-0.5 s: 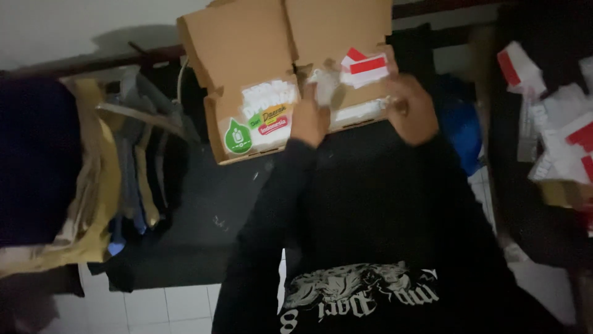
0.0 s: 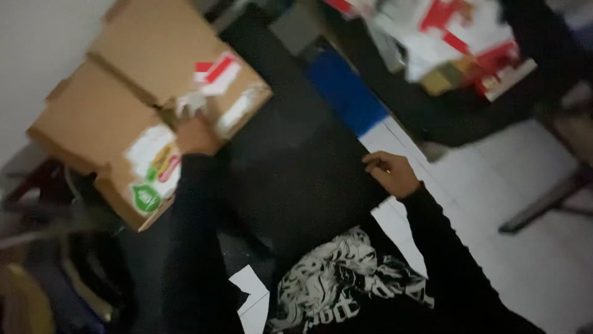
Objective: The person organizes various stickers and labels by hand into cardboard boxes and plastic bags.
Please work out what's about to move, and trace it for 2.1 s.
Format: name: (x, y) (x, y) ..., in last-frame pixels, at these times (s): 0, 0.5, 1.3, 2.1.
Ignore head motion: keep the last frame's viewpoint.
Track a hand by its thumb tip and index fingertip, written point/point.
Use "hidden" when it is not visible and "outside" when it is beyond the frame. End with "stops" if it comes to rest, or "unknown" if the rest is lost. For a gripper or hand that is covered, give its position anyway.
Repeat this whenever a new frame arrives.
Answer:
small clear packet of white labels: (191, 106) (235, 111) stops
stack of white Daerah Indonesia stickers: hidden (513, 45) (451, 49) (546, 13)
left hand: (210, 128)/(202, 118) (278, 109)/(281, 98) (424, 82)/(408, 67) (444, 69)/(439, 62)
right hand: (372, 172)/(366, 163) (461, 138)/(458, 131) (456, 58)/(459, 51) (562, 24)/(569, 14)

